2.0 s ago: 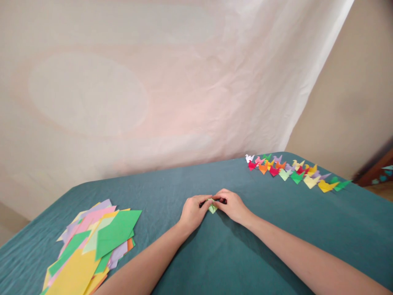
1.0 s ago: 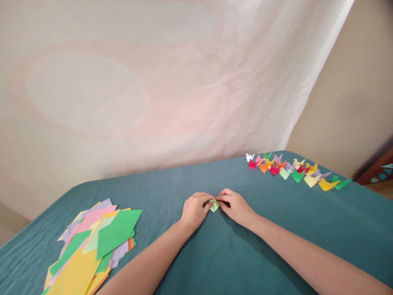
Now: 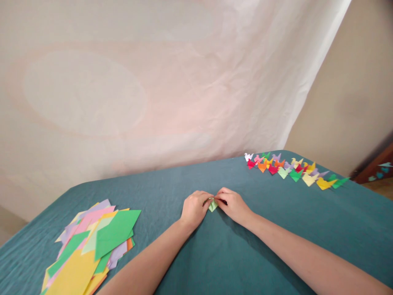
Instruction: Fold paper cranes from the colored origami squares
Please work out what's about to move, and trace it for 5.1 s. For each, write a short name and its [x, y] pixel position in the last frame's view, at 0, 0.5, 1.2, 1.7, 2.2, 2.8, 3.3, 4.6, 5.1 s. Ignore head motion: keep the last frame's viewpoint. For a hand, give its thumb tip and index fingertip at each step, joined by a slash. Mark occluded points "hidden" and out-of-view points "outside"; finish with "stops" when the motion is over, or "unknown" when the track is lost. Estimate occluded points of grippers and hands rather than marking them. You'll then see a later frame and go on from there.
left hand: [211, 200]/[216, 198] [211, 201]/[216, 199] [213, 204]/[216, 199] [213, 204]/[216, 200] [212, 205]/[215, 198] [212, 205]/[217, 200] [212, 205]/[217, 200] [211, 208]/[217, 201] [213, 213]/[217, 201]
right hand: [217, 200]/[212, 203] [215, 200]/[212, 201] [215, 199]/[213, 202] [216, 201]/[212, 202] [219, 206]/[213, 206] stops

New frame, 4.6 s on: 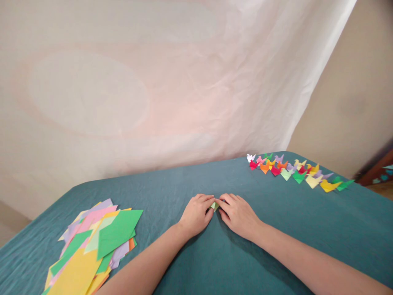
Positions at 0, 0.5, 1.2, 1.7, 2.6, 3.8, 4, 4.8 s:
left hand: [214, 209]/[219, 202] [215, 214]/[219, 202] [215, 216]/[220, 203] [215, 216]/[219, 204] [216, 217]/[219, 205] [213, 211]/[217, 196] [212, 210]/[217, 197] [206, 209]/[217, 198]
right hand: [222, 209]/[216, 203] [222, 209]/[216, 205] [223, 210]/[214, 206] [221, 211]/[215, 212] [221, 208]/[214, 210] [220, 208]/[216, 207] [219, 209]/[215, 209] [220, 209]/[213, 214]

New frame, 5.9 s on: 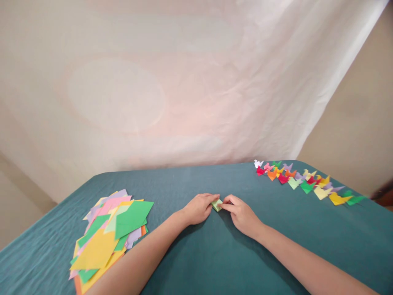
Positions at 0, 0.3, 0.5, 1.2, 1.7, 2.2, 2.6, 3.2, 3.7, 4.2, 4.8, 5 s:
left hand: [212, 205]/[223, 198] [214, 213]/[226, 205] [213, 215]/[222, 203] [212, 210]/[217, 205] [210, 206]/[217, 204] [212, 206]/[217, 204] [213, 206]/[217, 204] [214, 206]/[217, 204] [218, 206]/[217, 204] [218, 206]/[218, 204] [217, 206]/[219, 203] [217, 206]/[220, 202]
right hand: [230, 209]/[216, 207] [235, 209]/[219, 204] [231, 210]/[217, 207] [218, 206]/[214, 206] [218, 204]/[214, 203] [218, 204]/[214, 204] [218, 203]/[215, 204] [219, 204]/[219, 200] [221, 207]/[221, 204] [223, 208]/[220, 203] [222, 204]/[219, 204] [221, 204]/[218, 203]

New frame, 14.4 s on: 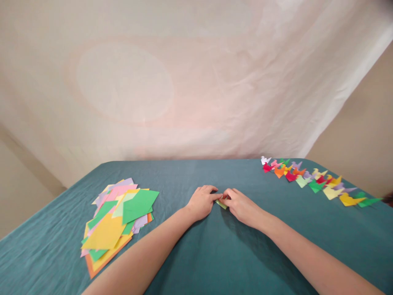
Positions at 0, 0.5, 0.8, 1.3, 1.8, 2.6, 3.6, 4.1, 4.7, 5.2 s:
left hand: [214, 200]/[224, 196] [214, 200]/[223, 198] [214, 201]/[224, 198] [216, 202]/[223, 197] [221, 209]/[225, 205] [208, 214]/[230, 216] [211, 205]/[226, 208] [223, 208]/[229, 202] [223, 207]/[228, 206] [222, 205]/[227, 195]
right hand: [228, 203]/[219, 204] [230, 207]/[222, 211] [233, 210]/[221, 211] [242, 220]/[223, 214] [236, 213]/[224, 216] [239, 200]/[230, 203] [231, 198]/[227, 197] [231, 197]/[227, 199] [229, 201]/[227, 199] [225, 205]/[228, 198]

